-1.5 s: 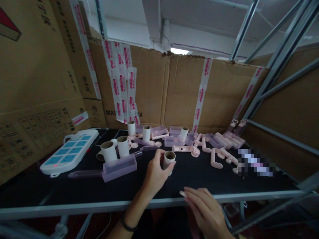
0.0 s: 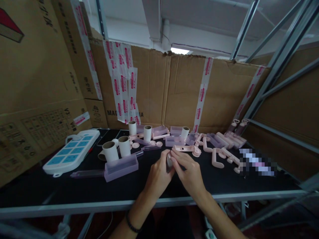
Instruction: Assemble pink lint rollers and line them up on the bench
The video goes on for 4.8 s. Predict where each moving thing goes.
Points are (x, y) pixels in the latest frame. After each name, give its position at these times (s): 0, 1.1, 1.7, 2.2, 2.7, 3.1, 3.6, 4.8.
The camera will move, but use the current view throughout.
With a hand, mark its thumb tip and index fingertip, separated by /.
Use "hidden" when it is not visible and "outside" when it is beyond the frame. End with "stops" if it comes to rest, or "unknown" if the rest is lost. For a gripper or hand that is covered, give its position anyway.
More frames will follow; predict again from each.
white lint paper roll: (169, 161) (165, 156) (166, 156) (168, 156) (169, 158) (168, 159) (168, 159) (165, 158)
round pink end cap: hidden (203, 150) (181, 158) (182, 159) (170, 153) (169, 153) (168, 152) hidden
pink roller frame: (184, 148) (184, 148) (184, 148) (184, 148) (184, 148) (182, 149) (181, 153) (178, 159)
left hand: (174, 164)/(172, 153) (164, 155)/(156, 148) (160, 154)/(156, 150) (164, 156)/(158, 149) (170, 163)/(173, 148) (170, 167)/(171, 148) (170, 167)/(167, 145) (168, 157)/(158, 144)
right hand: (174, 160)/(168, 153) (199, 152)/(201, 147) (178, 163)/(179, 151) (180, 163)/(180, 152) (184, 164)/(182, 158) (188, 152)/(185, 148) (183, 155)/(183, 155) (177, 143)/(174, 147)

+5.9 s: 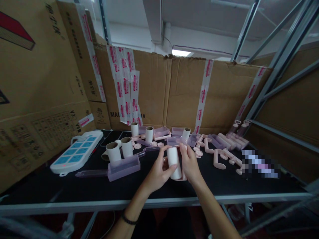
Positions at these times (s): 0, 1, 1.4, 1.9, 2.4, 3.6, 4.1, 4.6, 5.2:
white lint paper roll: (174, 163) (173, 166) (162, 158) (166, 162) (152, 165) (156, 166) (158, 167) (158, 167) (181, 179)
pink roller frame: (182, 163) (180, 165) (166, 152) (171, 156) (159, 162) (164, 164) (167, 166) (167, 166) (182, 172)
translucent purple handle: (152, 149) (152, 149) hidden hidden hidden (182, 161) stops
left hand: (178, 166)/(173, 149) (178, 171)/(177, 150) (167, 158)/(155, 146) (170, 160)/(163, 149) (157, 153)/(160, 153) (163, 156)/(158, 148) (167, 159)/(160, 148) (166, 158)/(160, 149) (179, 168)/(177, 155)
right hand: (182, 145)/(178, 150) (178, 149)/(173, 151) (172, 160)/(170, 151) (174, 163)/(173, 155) (167, 148)/(163, 146) (189, 160)/(186, 159) (188, 160)/(186, 161) (188, 161)/(186, 162) (179, 154)/(185, 157)

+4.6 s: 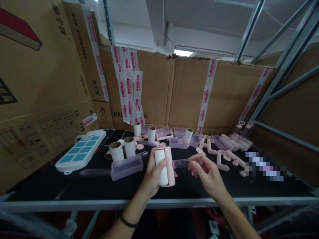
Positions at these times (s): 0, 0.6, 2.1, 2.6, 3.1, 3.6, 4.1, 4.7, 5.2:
white lint paper roll: (161, 167) (185, 180) (173, 174) (174, 173) (175, 174) (176, 177) (170, 186) (163, 192) (164, 193)
pink roller frame: (170, 166) (186, 173) (175, 168) (176, 167) (176, 167) (179, 170) (176, 179) (173, 187) (174, 188)
translucent purple handle: (185, 163) (186, 162) (170, 154) (172, 155) (172, 154) (173, 149) (176, 149) stops
pink heart-shaped handle cap: hidden hidden (176, 143) (175, 143) (174, 143) (177, 138) (181, 138) (183, 139) (184, 140)
left hand: (169, 158)/(163, 149) (182, 169)/(180, 155) (174, 160)/(173, 152) (173, 158)/(174, 158) (172, 159)/(174, 160) (176, 149)/(174, 149) (178, 150)/(176, 151) (181, 149)/(181, 160) (182, 149)/(181, 161)
right hand: (192, 162)/(189, 162) (183, 154)/(188, 157) (176, 143)/(176, 143) (174, 143)/(176, 148) (173, 144)/(177, 148) (175, 137)/(178, 142) (181, 138)/(183, 143) (183, 139)/(185, 144) (184, 140)/(184, 144)

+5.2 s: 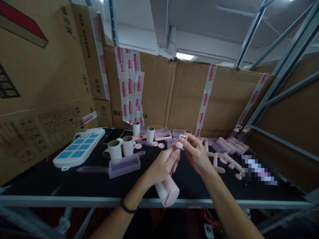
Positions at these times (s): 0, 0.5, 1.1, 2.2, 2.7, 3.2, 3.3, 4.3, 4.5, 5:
white lint paper roll: (160, 191) (166, 185) (170, 186) (165, 171) (186, 165) (191, 153) (192, 151) (171, 154) stops
pink roller frame: (170, 187) (173, 179) (176, 179) (167, 163) (190, 158) (195, 148) (195, 146) (173, 150) stops
translucent purple handle: (175, 150) (175, 148) (176, 149) (171, 147) (199, 146) (205, 138) (206, 137) (178, 139) (179, 139) (181, 139)
pink heart-shaped handle cap: (181, 141) (179, 139) (180, 139) (176, 130) (208, 133) (217, 126) (219, 125) (182, 126) (183, 126) (186, 127)
translucent purple roller cover: (125, 166) (125, 166) (125, 166) (134, 162) (135, 164) (173, 159) (174, 159) (174, 165) stops
left hand: (180, 150)/(179, 162) (177, 151)/(174, 153) (179, 151)/(175, 152) (148, 156)/(147, 146) (139, 165)/(141, 152) (177, 166)/(178, 145) (177, 164)/(177, 142) (166, 148)/(168, 146) (166, 148)/(169, 145) (169, 155)/(170, 145)
right hand: (182, 141)/(182, 145) (180, 139)/(179, 144) (180, 139)/(179, 143) (171, 166)/(170, 164) (194, 163)/(192, 159) unknown

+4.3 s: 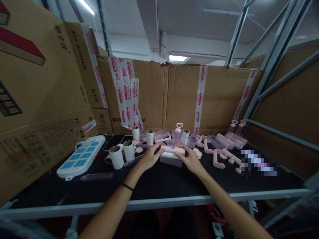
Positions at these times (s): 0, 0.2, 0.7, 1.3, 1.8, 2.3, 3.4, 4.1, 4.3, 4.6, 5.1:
white lint paper roll: (171, 155) (172, 155) (173, 155) (176, 157) (175, 158) (175, 161) (174, 160) hidden hidden hidden hidden
pink roller frame: (173, 150) (174, 150) (175, 150) (178, 151) (177, 152) (176, 157) (174, 155) (175, 150) (174, 152) (172, 153) (175, 152)
translucent purple handle: (176, 139) (178, 139) (179, 139) (182, 140) (182, 142) (178, 146) (174, 142) (171, 136) (179, 139) hidden hidden
pink heart-shaped handle cap: (179, 127) (181, 127) (183, 127) (186, 126) (186, 129) (178, 134) (174, 130) (171, 123) (182, 130) hidden hidden
translucent purple roller cover: (171, 161) (171, 161) (171, 161) (171, 161) (171, 161) (175, 168) (172, 165) (173, 162) (170, 163) (166, 163) (168, 160)
left hand: (165, 149)/(168, 147) (165, 149)/(169, 146) (169, 156)/(169, 146) (171, 163)/(169, 147) (171, 163)/(172, 148) (171, 163)/(173, 152) (167, 157)/(171, 151) (167, 153)/(170, 148) (167, 151)/(173, 154) (168, 150)/(174, 164) (175, 160)/(171, 147)
right hand: (177, 153)/(177, 149) (178, 154)/(177, 149) (179, 154)/(178, 150) (182, 155)/(181, 151) (182, 156)/(181, 151) (181, 158)/(178, 153) (187, 162)/(184, 147) (175, 170)/(176, 145) (178, 166)/(175, 146) (175, 161)/(172, 150) (179, 158)/(176, 149)

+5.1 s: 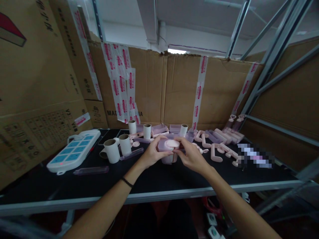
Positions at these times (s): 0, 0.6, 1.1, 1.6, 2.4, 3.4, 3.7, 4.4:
white lint paper roll: hidden hidden hidden hidden (166, 141) (170, 141) (170, 142) (171, 145)
pink roller frame: (172, 145) (175, 145) (175, 145) (172, 147) (168, 137) (171, 138) (170, 139) (171, 141)
translucent purple handle: hidden hidden hidden hidden (177, 127) (169, 125) (170, 126) (172, 128)
pink heart-shaped handle cap: hidden hidden hidden hidden (187, 115) (168, 110) (171, 112) (173, 113)
translucent purple roller cover: (166, 151) (166, 150) (166, 151) (166, 152) (165, 146) (171, 145) (171, 146) (172, 148)
pink roller frame: (204, 143) (204, 143) (204, 143) (204, 143) (204, 143) (204, 143) (204, 143) (196, 142)
translucent purple roller cover: (213, 137) (213, 137) (213, 137) (213, 137) (213, 137) (213, 137) (209, 138) (202, 139)
left hand: (172, 153)/(168, 141) (173, 153)/(168, 140) (174, 155)/(169, 142) (175, 158)/(171, 144) (158, 137)/(158, 133) (167, 143)/(164, 138) stops
right hand: (176, 151)/(173, 142) (178, 151)/(177, 143) (178, 151)/(177, 143) (176, 154)/(173, 146) (170, 152)/(175, 136) (213, 132)/(211, 131) unknown

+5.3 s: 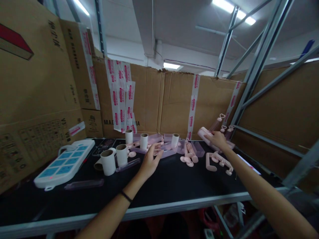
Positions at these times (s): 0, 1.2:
pink roller frame: (209, 134) (211, 143)
translucent purple handle: (215, 126) (213, 136)
pink heart-shaped handle cap: (221, 117) (216, 128)
translucent purple roller cover: (205, 139) (207, 147)
left hand: (163, 151)/(162, 145) (150, 145)/(149, 140)
right hand: (206, 136)/(210, 136) (211, 141)/(212, 141)

